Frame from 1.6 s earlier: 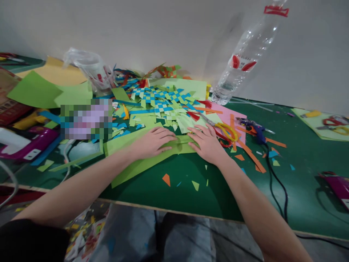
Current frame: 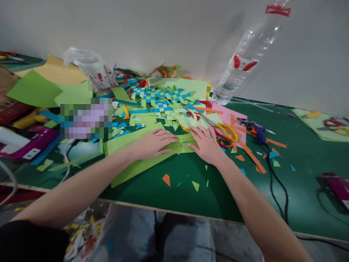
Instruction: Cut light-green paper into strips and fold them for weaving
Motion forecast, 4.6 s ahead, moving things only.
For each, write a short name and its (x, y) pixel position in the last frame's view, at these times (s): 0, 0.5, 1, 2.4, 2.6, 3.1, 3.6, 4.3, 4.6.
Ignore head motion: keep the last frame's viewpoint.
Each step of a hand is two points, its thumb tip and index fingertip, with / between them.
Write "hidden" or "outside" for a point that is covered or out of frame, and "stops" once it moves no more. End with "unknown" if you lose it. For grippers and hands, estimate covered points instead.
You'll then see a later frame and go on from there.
pale green paper sheet: (187, 121) (185, 118) (183, 120) (184, 126) (182, 123) (171, 112) (157, 101) (173, 125) (175, 132)
red and yellow scissors: (221, 130) (221, 130) (221, 130) (213, 132) (215, 130) (218, 129) (217, 130) (224, 134) (224, 134)
left hand: (173, 151)/(178, 142) (173, 154)/(179, 144) (174, 149)/(177, 134) (172, 147)/(176, 132) (171, 143)/(175, 130) (155, 123)/(158, 109) (157, 128)/(151, 106) (163, 145)/(166, 137) unknown
right hand: (188, 143)/(187, 132) (189, 142)/(190, 125) (185, 148)/(184, 130) (209, 137)/(213, 126) (212, 135)/(216, 124) (213, 134)/(220, 124) (208, 131)/(209, 124) (183, 149)/(192, 120) (184, 148)/(193, 120)

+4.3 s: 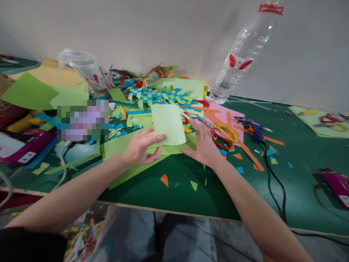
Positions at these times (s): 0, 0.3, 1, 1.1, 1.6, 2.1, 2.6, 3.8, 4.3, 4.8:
pale green paper sheet: (168, 124) (172, 132) (172, 126) (170, 121) (169, 113) (188, 118) (198, 115) (200, 132) stops
right hand: (181, 149)/(189, 119) (182, 147)/(189, 119) (186, 142)/(194, 117) (187, 139)/(194, 117) (193, 133)/(191, 129) (185, 137)/(187, 136) (179, 147)/(180, 138) (189, 133)/(191, 132) stops

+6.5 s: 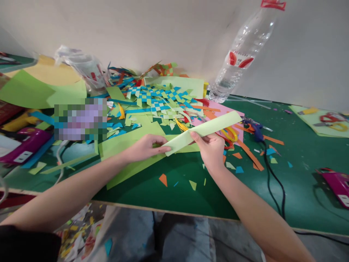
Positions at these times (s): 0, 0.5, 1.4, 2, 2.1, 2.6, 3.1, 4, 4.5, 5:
pale green paper sheet: (202, 132) (205, 131) (206, 132) (206, 131) (204, 131) (201, 133) (185, 129) (172, 137) (170, 142) (169, 146)
left hand: (172, 150)/(168, 152) (175, 150)/(172, 159) (174, 149)/(169, 155) (174, 149)/(169, 156) (174, 149)/(170, 154) (173, 152)/(166, 154) (172, 147)/(166, 150) (171, 144)/(165, 149) (171, 143)/(165, 145) (168, 139)/(164, 141)
right hand: (191, 132)/(191, 132) (177, 146)/(176, 144) (177, 145)/(179, 145) (177, 146)/(177, 145) (176, 147)/(176, 147) (173, 152)/(173, 148) (173, 149)/(172, 147) (171, 156)/(175, 159) (171, 160)/(176, 163) (172, 162)/(177, 165)

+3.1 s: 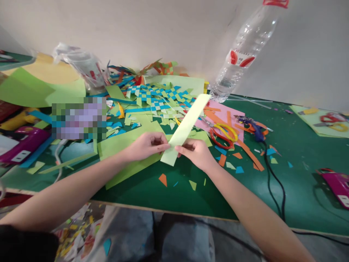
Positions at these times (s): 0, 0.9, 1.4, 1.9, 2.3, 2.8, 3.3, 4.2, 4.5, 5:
pale green paper sheet: (185, 129) (171, 137) (170, 142) (169, 146) (167, 149) (170, 148) (175, 150) (175, 152) stops
left hand: (172, 147)/(165, 150) (171, 144)/(165, 148) (171, 143)/(165, 145) (168, 139)/(164, 141) (162, 131)/(159, 137) (164, 134)/(161, 137) (167, 135)/(163, 143) (161, 129)/(159, 134) (158, 126)/(160, 131) (158, 126)/(160, 132)
right hand: (173, 149)/(172, 147) (171, 156)/(174, 159) (170, 160)/(175, 163) (172, 162)/(177, 165) (173, 164)/(178, 165) (172, 156)/(175, 158) (173, 149)/(189, 158) (175, 151)/(189, 157) stops

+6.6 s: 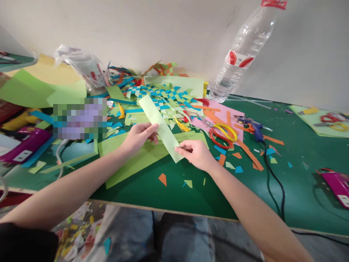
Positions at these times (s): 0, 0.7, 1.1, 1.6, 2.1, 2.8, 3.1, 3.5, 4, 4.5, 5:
pale green paper sheet: (161, 129) (159, 123) (156, 122) (159, 127) (160, 127) (165, 134) (164, 140) (162, 141) (160, 143) (158, 145) (156, 142)
red and yellow scissors: (218, 131) (218, 131) (218, 131) (218, 131) (218, 131) (218, 131) (218, 131) (218, 131) (217, 130) (217, 129) (220, 120)
left hand: (159, 125)/(158, 134) (165, 135)/(163, 141) (167, 137)/(161, 145) (154, 122)/(153, 127) (138, 108)/(137, 114) (143, 120)/(141, 109) (160, 135)/(165, 128) (163, 139)/(168, 136) (165, 142)/(165, 141) (167, 148)/(174, 140) (165, 146)/(171, 140)
right hand: (175, 149)/(181, 156) (175, 147)/(179, 152) (175, 146)/(179, 152) (176, 149)/(179, 155) (182, 144)/(185, 146) (189, 132)/(189, 136) (186, 137)/(190, 127) (196, 131)/(198, 126) (215, 129)/(220, 127) (213, 132)/(222, 125) (216, 127)/(225, 118)

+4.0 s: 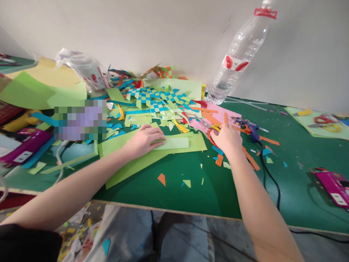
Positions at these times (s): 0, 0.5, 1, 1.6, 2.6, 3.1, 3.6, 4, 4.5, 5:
pale green paper sheet: (159, 144) (158, 145) (155, 143) (154, 141) (153, 141) (153, 141) (153, 141) (153, 142) (153, 142) (156, 144)
red and yellow scissors: (214, 131) (214, 130) (217, 121) (205, 140) (201, 145) (200, 146) (196, 147) (194, 147) (189, 148) (194, 147)
left hand: (164, 142)/(164, 142) (166, 148)/(172, 141) (164, 147)/(170, 141) (164, 141)/(165, 135) (162, 140)/(171, 139) (159, 139)/(171, 139) (157, 139)/(170, 139) (152, 140)/(171, 139) (151, 140)/(171, 139) (158, 138)/(167, 134)
right hand: (212, 130)/(218, 128) (211, 133)/(219, 126) (214, 128)/(222, 120) (208, 149)/(206, 136) (207, 152)/(200, 141) (205, 153)/(200, 142) (200, 154)/(195, 142) (198, 154)/(195, 142) (194, 156)/(189, 143) (199, 155)/(194, 142)

